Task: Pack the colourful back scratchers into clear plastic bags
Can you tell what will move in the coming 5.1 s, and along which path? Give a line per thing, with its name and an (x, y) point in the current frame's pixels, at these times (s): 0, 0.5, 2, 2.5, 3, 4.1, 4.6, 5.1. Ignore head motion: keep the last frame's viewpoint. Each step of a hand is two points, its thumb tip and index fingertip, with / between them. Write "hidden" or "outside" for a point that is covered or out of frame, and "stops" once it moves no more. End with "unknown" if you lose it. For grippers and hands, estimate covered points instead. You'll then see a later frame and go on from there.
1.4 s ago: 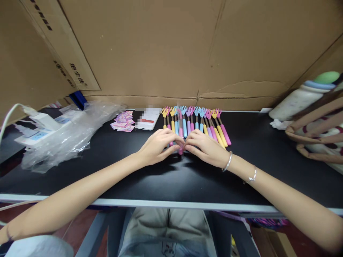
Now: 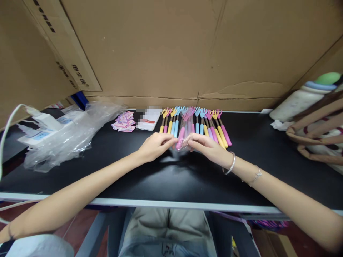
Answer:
pink back scratcher in clear bag: (183, 129) (182, 130) (187, 127) (205, 113) (249, 123) (249, 132) stops
left hand: (178, 138)/(172, 148) (180, 140)/(174, 152) (180, 154)/(181, 152) (174, 149)/(179, 149) (170, 145)/(172, 154) (173, 148)/(175, 150) (174, 148)/(178, 147) (175, 148)/(177, 147)
right hand: (186, 142)/(182, 148) (187, 144)/(182, 149) (182, 144)/(185, 143) (208, 128)/(202, 123) (248, 120)/(247, 126) (260, 122)/(263, 124) (200, 129)/(198, 130) (181, 151)/(182, 153)

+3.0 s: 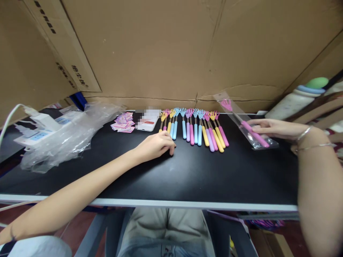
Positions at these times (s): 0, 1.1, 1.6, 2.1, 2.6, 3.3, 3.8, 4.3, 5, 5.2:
pink back scratcher in clear bag: (245, 124) (245, 132) stops
left hand: (170, 146)/(171, 154) (172, 148)/(174, 151) (173, 148)/(177, 148) stops
right hand: (244, 121)/(243, 127) (255, 124)/(259, 126) (198, 130)/(196, 130) (180, 151)/(181, 153) (180, 151)/(180, 153) (181, 152)/(180, 154) stops

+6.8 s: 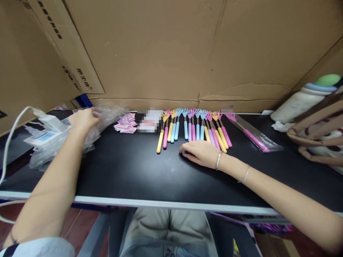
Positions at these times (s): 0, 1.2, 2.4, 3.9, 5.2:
clear plastic bag: (92, 125) (102, 114) (185, 136) (199, 138) (187, 135)
left hand: (101, 119)/(100, 113) (105, 93)/(107, 86) (179, 149)/(184, 146) (178, 162)/(180, 160) (162, 148)/(163, 148)
right hand: (184, 153)/(182, 154) (184, 153)/(182, 154) (199, 125)/(203, 134) (209, 118)/(202, 125) (224, 109)/(221, 123)

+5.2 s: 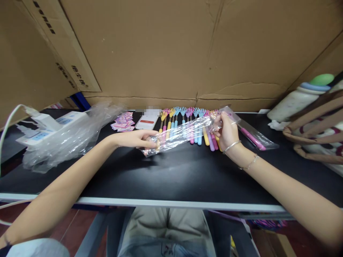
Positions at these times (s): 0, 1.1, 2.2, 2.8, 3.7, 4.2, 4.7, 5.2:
pink back scratcher: (221, 129) (221, 129) (221, 129) (221, 129) (221, 129) (224, 130) (235, 122) (217, 103)
clear plastic bag: (185, 133) (189, 114) (180, 124) (177, 129) (178, 135) stops
left hand: (160, 147)/(161, 146) (151, 117)/(151, 112) (176, 149)/(172, 121) (172, 145)/(172, 146) (171, 146)/(170, 147) (169, 147)/(171, 148) (168, 146)/(170, 147) (168, 144)/(169, 144)
right hand: (222, 107)/(218, 122) (232, 104)/(224, 113) (183, 145)/(180, 140) (183, 146)/(182, 147) (214, 118)/(216, 118) (221, 132)/(224, 127) (235, 118)/(238, 116) (222, 108)/(218, 103)

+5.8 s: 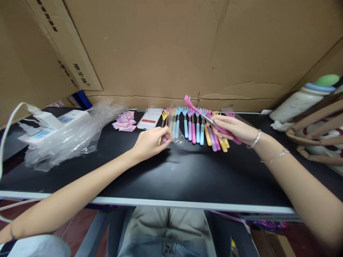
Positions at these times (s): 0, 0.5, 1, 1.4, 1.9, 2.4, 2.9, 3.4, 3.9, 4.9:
pink back scratcher: (213, 123) (214, 155) (215, 153) (213, 148) (211, 156) (210, 163) (205, 162) (195, 148) (204, 146) (211, 148)
clear plastic bag: (175, 130) (172, 126) (172, 125) (170, 123) (170, 123) (171, 124) (171, 124) (161, 131) (165, 140) (174, 143)
left hand: (168, 140)/(168, 139) (167, 138)/(167, 137) (168, 139)/(167, 139) (167, 137)/(166, 138) (169, 138)/(168, 139) (172, 139)/(170, 141) (172, 138)/(171, 142) (172, 140)/(171, 143) (178, 145)/(186, 143) (174, 143)/(191, 142)
right hand: (213, 121)/(210, 128) (206, 155)/(207, 157) (205, 151)/(199, 152) (203, 145)/(198, 146) (201, 151)/(196, 151) (199, 157)/(196, 156) (196, 156)/(191, 155) (194, 148)/(182, 145) (200, 146)/(192, 149) (195, 146)/(195, 147)

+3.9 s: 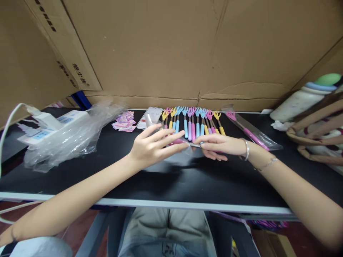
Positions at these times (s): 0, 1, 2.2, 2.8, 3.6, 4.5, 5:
pink back scratcher: (204, 147) (210, 149) (212, 152) (210, 152) (205, 146) (197, 137) (195, 135)
clear plastic bag: (165, 140) (173, 143) (157, 146) (153, 141) (155, 140) (152, 136) (150, 138)
left hand: (178, 146)/(186, 143) (174, 143)/(191, 143) (183, 159)/(187, 139) (178, 149)/(185, 136) (176, 143)/(182, 136) (171, 139)/(175, 131) (173, 143)/(175, 129)
right hand: (200, 146)/(192, 149) (195, 146)/(195, 147) (195, 150)/(199, 153) (197, 154)/(191, 147) (197, 145)/(196, 143) (200, 140)/(203, 140) (200, 137)/(201, 135)

